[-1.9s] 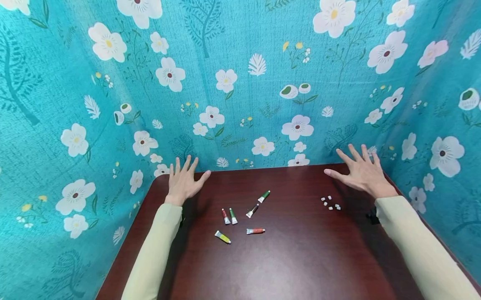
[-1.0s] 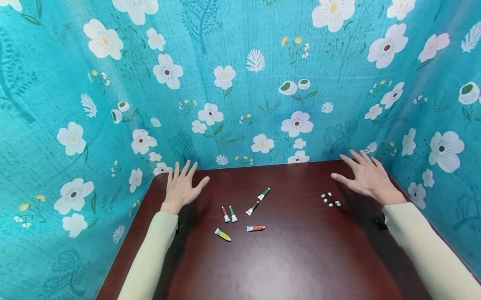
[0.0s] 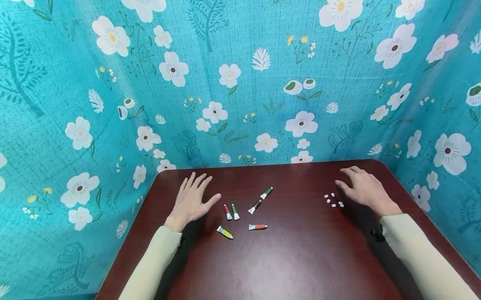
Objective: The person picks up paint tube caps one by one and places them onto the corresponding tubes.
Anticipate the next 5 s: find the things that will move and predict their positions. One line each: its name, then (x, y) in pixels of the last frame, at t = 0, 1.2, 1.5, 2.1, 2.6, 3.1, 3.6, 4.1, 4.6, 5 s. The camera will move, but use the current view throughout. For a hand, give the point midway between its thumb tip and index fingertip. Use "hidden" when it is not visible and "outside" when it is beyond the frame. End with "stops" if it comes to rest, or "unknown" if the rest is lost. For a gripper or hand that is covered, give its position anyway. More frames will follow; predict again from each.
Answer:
left hand: (218, 187) (227, 211) (228, 217) (233, 230) (234, 236) (232, 237) (232, 237) (233, 235) stops
right hand: (344, 177) (337, 190) stops

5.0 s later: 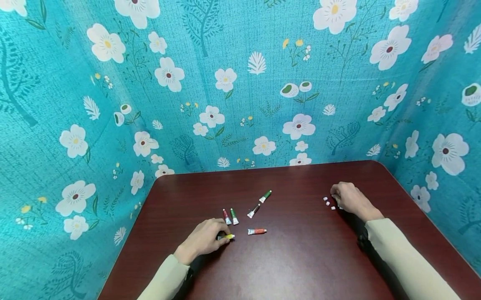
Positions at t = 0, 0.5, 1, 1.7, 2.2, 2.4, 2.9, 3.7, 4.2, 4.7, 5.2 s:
yellow paint tube: (228, 238) (228, 235) (229, 234) (233, 233) (235, 230) (237, 229) (241, 225) (242, 218) (243, 214) (243, 211) (244, 208)
small white tube cap: hidden hidden (329, 193) (328, 193) (327, 193) (326, 192) (324, 194) (315, 195) (311, 195) (307, 195) (302, 194)
left hand: (233, 239) (235, 239) (237, 238) (239, 236) (242, 234) (244, 233) (247, 229) (249, 221) (249, 216) (249, 212) (250, 209)
right hand: (337, 196) (338, 195) (335, 193) (334, 193) (332, 193) (331, 193) (329, 194) (321, 195) (317, 195) (312, 196) (307, 196)

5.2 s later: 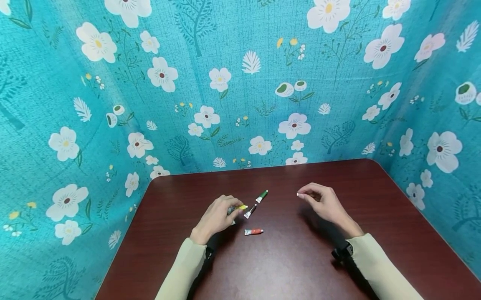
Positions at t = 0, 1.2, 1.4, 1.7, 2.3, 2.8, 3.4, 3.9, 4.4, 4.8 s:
yellow paint tube: (240, 208) (246, 204) (249, 204) (250, 205) (253, 203) (254, 204) (257, 206) (258, 207) stops
small white tube cap: (298, 194) (289, 194) (288, 195) (288, 195) (284, 196) (280, 198) (278, 201) (276, 203) (274, 204) (274, 206)
left hand: (247, 210) (253, 206) (255, 206) (256, 206) (258, 205) (260, 205) (263, 207) (264, 208) stops
right hand: (303, 195) (295, 195) (294, 196) (293, 196) (289, 197) (285, 199) (283, 201) (281, 203) stops

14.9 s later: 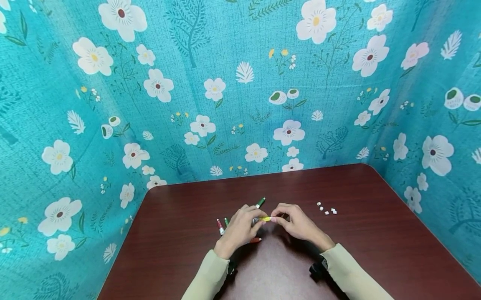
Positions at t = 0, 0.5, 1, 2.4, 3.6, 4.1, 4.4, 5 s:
yellow paint tube: (265, 219) (266, 218) (271, 218) (287, 228) stops
small white tube cap: (272, 218) (273, 217) (277, 216) (294, 227) stops
left hand: (270, 221) (272, 220) (277, 219) (291, 230) (286, 226) (276, 229) (271, 229) (264, 236)
right hand: (275, 220) (276, 218) (282, 217) (315, 208) (333, 203) (335, 205) (336, 206) (337, 209)

